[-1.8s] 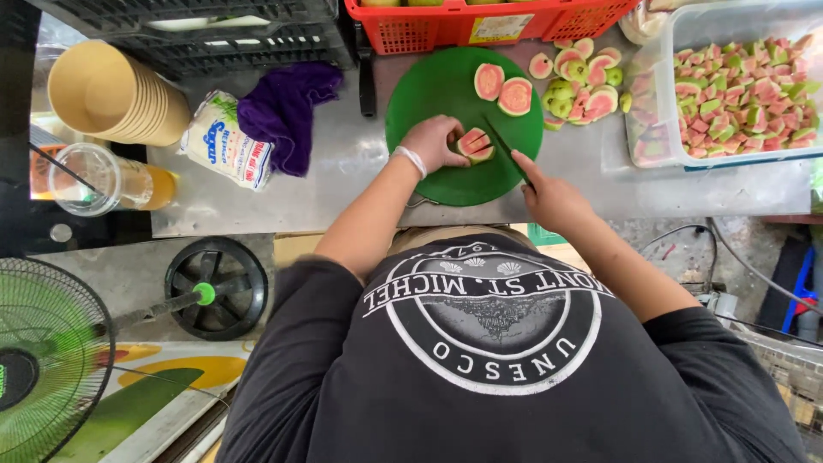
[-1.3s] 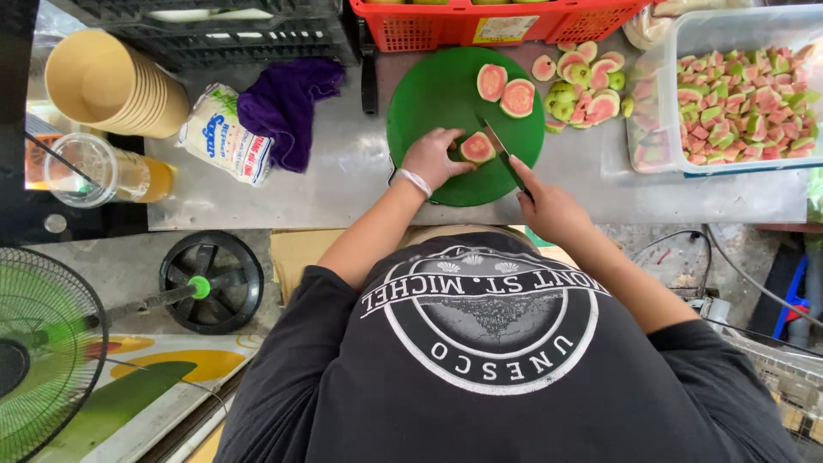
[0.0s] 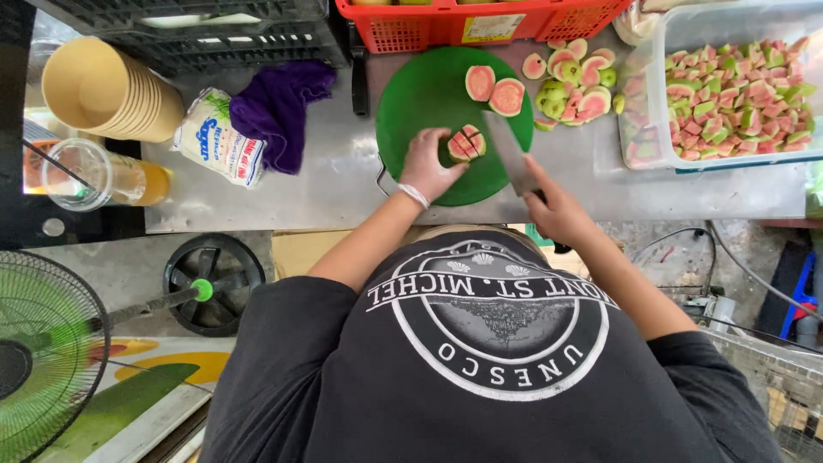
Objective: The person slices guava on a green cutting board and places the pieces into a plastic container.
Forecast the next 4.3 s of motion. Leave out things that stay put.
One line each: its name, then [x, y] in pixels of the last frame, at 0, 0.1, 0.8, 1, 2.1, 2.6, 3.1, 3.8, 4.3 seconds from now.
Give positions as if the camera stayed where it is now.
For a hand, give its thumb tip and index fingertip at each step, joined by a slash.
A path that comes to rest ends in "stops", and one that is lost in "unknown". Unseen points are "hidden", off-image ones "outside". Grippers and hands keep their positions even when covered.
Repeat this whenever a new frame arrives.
kitchen knife with black handle: [512, 159] [517, 170] [700, 139] outside [479, 159] [481, 148] [483, 160] stops
pink guava section: [467, 143] [467, 140] [715, 70] hidden hidden hidden hidden hidden hidden
green-skinned pink guava section: [480, 82] [480, 82] [480, 82] [480, 82] [457, 153] [464, 152] [470, 150] stops
left hand: [465, 165]/[448, 131] [479, 158]/[457, 118] [718, 84]/[727, 46] [625, 51]/[626, 18] [452, 171]/[445, 147] [460, 170]/[449, 150] [455, 168]/[451, 141] [463, 164]/[457, 139] [464, 165]/[453, 149]
right hand: [528, 199]/[527, 160] [527, 202]/[530, 165] [667, 178]/[723, 135] [781, 210]/outside [503, 203]/[493, 160] [502, 200]/[492, 155] [505, 198]/[496, 154] [509, 204]/[498, 160] [508, 205]/[493, 163]

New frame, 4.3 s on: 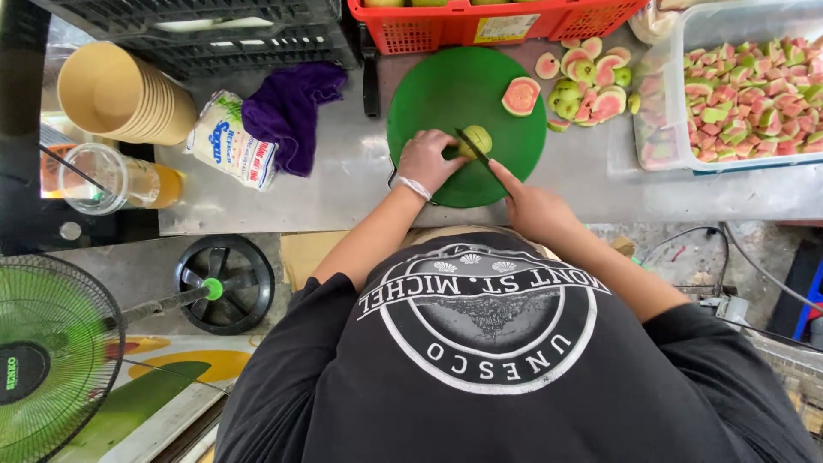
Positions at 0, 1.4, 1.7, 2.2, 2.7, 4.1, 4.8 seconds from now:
kitchen knife with black handle: [481, 156] [628, 161] [479, 141] [469, 141] [469, 149] [480, 145] [486, 188]
pink guava section: [521, 96] [476, 125] [455, 131] [458, 134] [461, 136] [465, 144] [475, 140]
left hand: [465, 161]/[454, 145] [479, 148]/[481, 106] [465, 166]/[432, 111] [460, 157]/[442, 128] [457, 160]/[440, 138] [457, 168]/[442, 139] [493, 145]/[480, 119]
right hand: [508, 201]/[494, 159] [616, 208]/[645, 165] [501, 189]/[492, 145] [493, 183]/[479, 142] [494, 188]/[479, 147] [504, 192]/[491, 149] [497, 199]/[497, 164]

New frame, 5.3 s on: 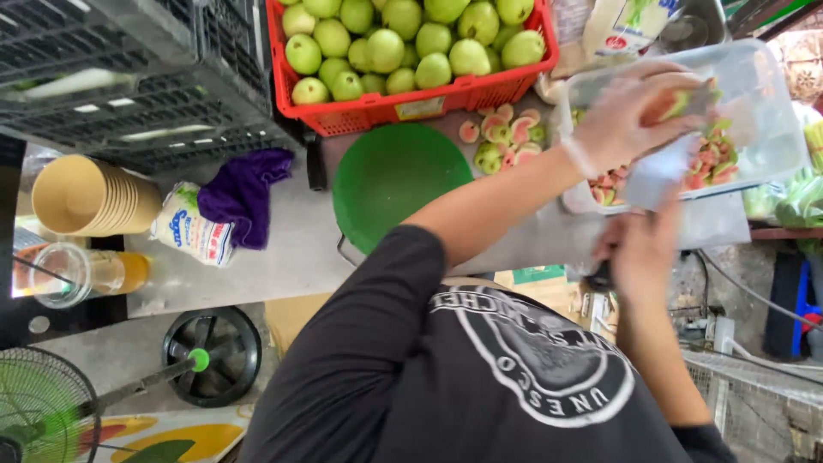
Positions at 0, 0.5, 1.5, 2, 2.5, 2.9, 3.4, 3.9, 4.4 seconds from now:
kitchen knife with black handle: [653, 183] [642, 218] [429, 197] [444, 208] [431, 193] [429, 207] [455, 185] [414, 194] [413, 186]
right hand: [626, 217]/[670, 180] [622, 259]/[658, 219] [452, 235]/[437, 194] [460, 231]/[451, 193] [453, 233]/[442, 188] [439, 231]/[429, 191] [467, 219]/[462, 175] [442, 232]/[424, 193] [442, 228]/[425, 189]

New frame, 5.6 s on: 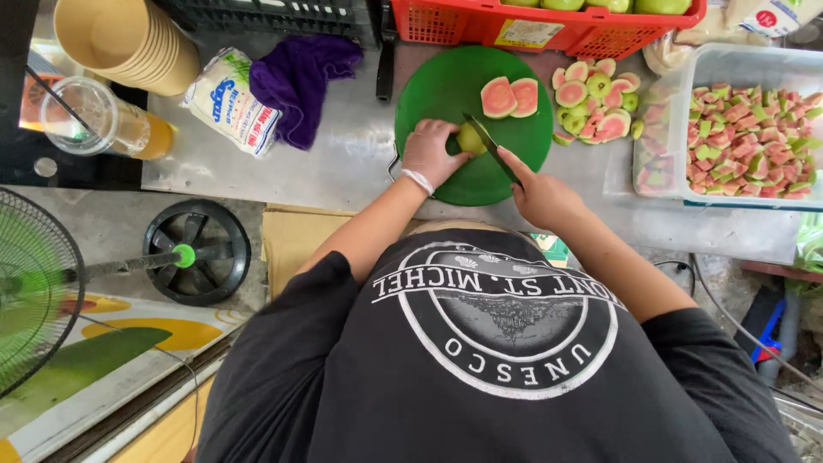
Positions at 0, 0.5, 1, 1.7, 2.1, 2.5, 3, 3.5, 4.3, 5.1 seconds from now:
kitchen knife with black handle: [492, 148] [489, 151] [497, 146] [488, 161] [483, 160] [480, 158] [513, 179] [629, 177] [584, 160] [476, 138]
green guava: [472, 138] [471, 140] [472, 135] [468, 149] [470, 148] [473, 146] [468, 144] [645, 108] hidden hidden
pink guava section: [498, 98] [498, 98] [498, 98] [498, 98] [498, 98] [498, 98] [498, 98] [498, 98] [457, 126] [461, 132]
left hand: [470, 156]/[456, 128] [463, 160]/[451, 137] [460, 155]/[461, 126] [470, 168]/[458, 140] [460, 165]/[450, 146] [459, 161]/[449, 145] [475, 158]/[464, 131] [651, 116]/[654, 96] [471, 149]/[460, 103] [463, 159]/[446, 125]
right hand: [515, 189]/[504, 147] [511, 193]/[499, 149] [512, 190]/[509, 144] [505, 203]/[497, 159] [503, 201]/[494, 158] [506, 202]/[494, 159] [517, 215]/[521, 174] [606, 203]/[660, 161] [569, 211]/[607, 163] [493, 179]/[484, 135]

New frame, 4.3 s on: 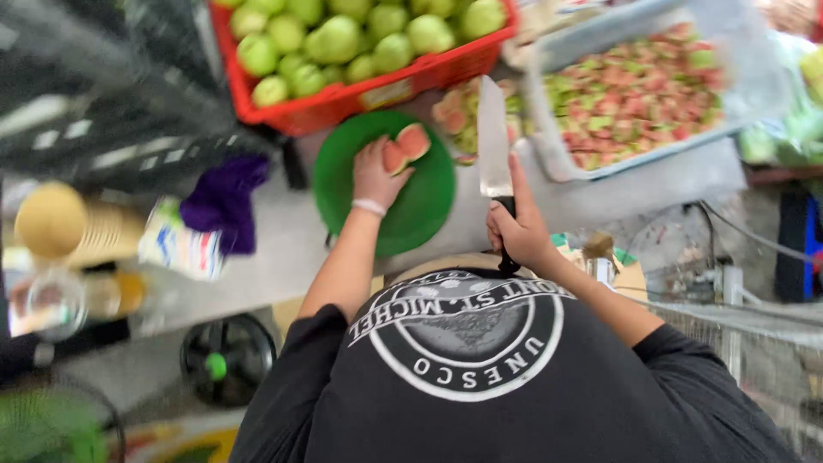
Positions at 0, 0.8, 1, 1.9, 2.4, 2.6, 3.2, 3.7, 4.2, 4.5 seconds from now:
kitchen knife with black handle: [495, 161] [403, 166] [404, 171] [439, 152] [436, 162] [432, 157] [419, 164] [413, 168] [403, 170] [438, 157]
left hand: [411, 173]/[385, 137] [402, 186]/[377, 160] [400, 187]/[378, 162] [386, 175]/[406, 145] [396, 184]/[394, 149] [397, 185]/[390, 152] [408, 184]/[390, 157] [403, 182]/[385, 164] [402, 181]/[387, 170] [396, 176]/[367, 148]
right hand: [497, 211]/[518, 157] [429, 198]/[409, 161] [437, 205]/[414, 169] [461, 191]/[452, 145] [459, 196]/[444, 157] [456, 195]/[438, 155] [449, 199]/[427, 162] [440, 198]/[417, 161] [434, 204]/[414, 165] [453, 190]/[444, 146]

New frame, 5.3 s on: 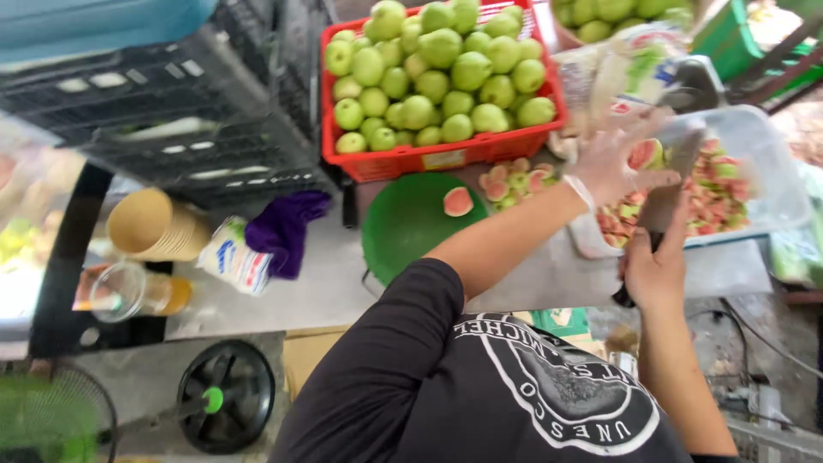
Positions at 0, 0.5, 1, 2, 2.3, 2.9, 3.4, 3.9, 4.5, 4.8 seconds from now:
kitchen knife with black handle: [665, 199] [493, 142] [514, 198] [507, 231] [508, 204] [540, 223] [464, 205] [454, 208] [447, 211] [500, 202]
green-skinned pink guava section: [458, 202] [458, 202] [458, 202] [458, 202] [458, 202] [471, 182] [444, 210] stops
left hand: [664, 166]/[659, 122] [362, 273]/[355, 188] [331, 432]/[374, 371] [349, 355]/[385, 302] [359, 337]/[387, 279] [493, 184]/[479, 148] [443, 226]/[440, 198] [442, 220]/[436, 206] [443, 220]/[435, 211] [436, 218]/[459, 194]
right hand: [632, 236]/[678, 194] [500, 207]/[507, 153] [516, 256]/[531, 200] [511, 278]/[519, 228] [512, 262]/[519, 212] [538, 269]/[567, 230] [482, 242]/[478, 204] [477, 236]/[463, 202] [470, 245]/[457, 213] [499, 236]/[501, 196]

